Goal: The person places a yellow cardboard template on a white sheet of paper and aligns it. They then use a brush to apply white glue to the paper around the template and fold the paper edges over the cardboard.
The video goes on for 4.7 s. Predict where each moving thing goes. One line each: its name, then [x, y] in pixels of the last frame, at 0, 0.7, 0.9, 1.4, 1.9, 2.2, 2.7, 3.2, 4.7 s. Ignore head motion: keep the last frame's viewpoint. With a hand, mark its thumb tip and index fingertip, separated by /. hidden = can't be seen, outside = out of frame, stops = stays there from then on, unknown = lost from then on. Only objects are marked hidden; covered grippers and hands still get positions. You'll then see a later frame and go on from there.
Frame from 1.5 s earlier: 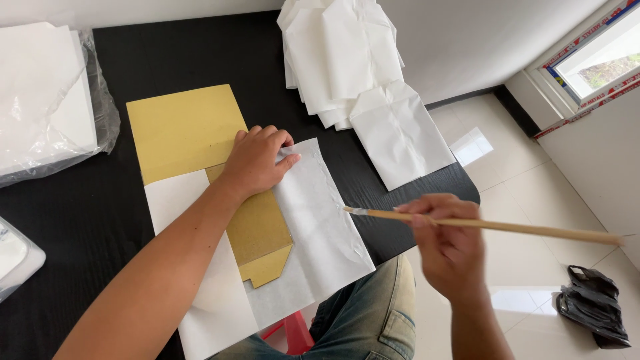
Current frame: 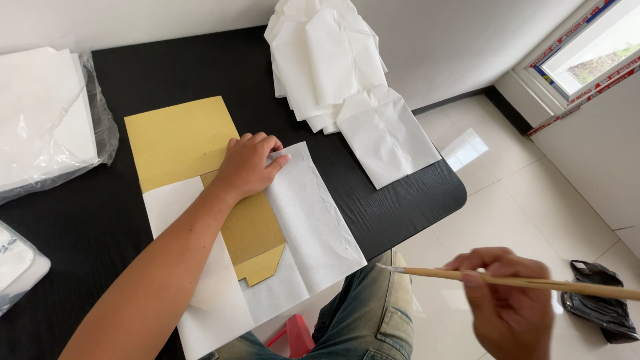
wooden glue brush: [520, 283] [521, 287] [521, 287] [375, 170] outside outside outside stops
left hand: [287, 157]/[279, 156] [270, 120]/[261, 131] [268, 116]/[259, 125] [172, 303]/[152, 270] [134, 318]/[124, 293] [143, 311]/[138, 289] [148, 308]/[138, 286] [239, 264]/[238, 234] [267, 241]/[262, 202]
right hand: [470, 275]/[494, 273] [492, 275]/[514, 273] [495, 276]/[519, 273] [350, 181]/[374, 156] outside outside outside/[36, 179] [354, 254]/[370, 247] [330, 260]/[363, 251]

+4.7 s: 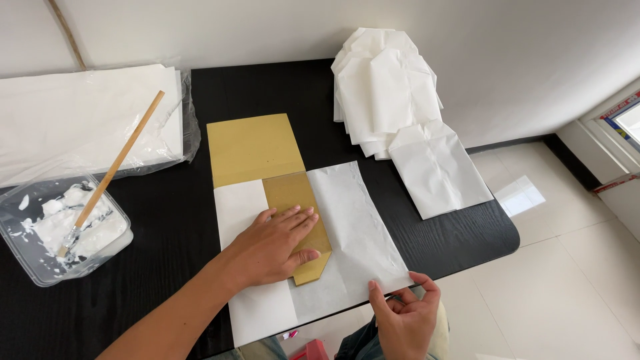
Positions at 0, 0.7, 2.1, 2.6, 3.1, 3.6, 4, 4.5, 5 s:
white paper sheet: [338, 250] [333, 240] [287, 247] [282, 258] [281, 245] [286, 244] [281, 245] [275, 244] [276, 237]
yellow cardboard template: [264, 174] [264, 174] [264, 174] [264, 174] [264, 174] [264, 174] [264, 164] [260, 166] [268, 162]
left hand: [317, 253]/[316, 215] [261, 260]/[248, 205] [289, 278]/[250, 192] [273, 274]/[254, 198] [261, 266]/[252, 192] [274, 238]/[252, 182] [273, 242]/[282, 222] [288, 330]/[262, 246] [219, 281]/[248, 253]
right hand: [374, 283]/[408, 280] [432, 275]/[410, 243] [306, 179]/[298, 166] [247, 216]/[263, 186] [247, 299]/[258, 234] outside/[239, 332] [278, 350]/[278, 291] [304, 332]/[308, 273] [317, 282]/[291, 258]

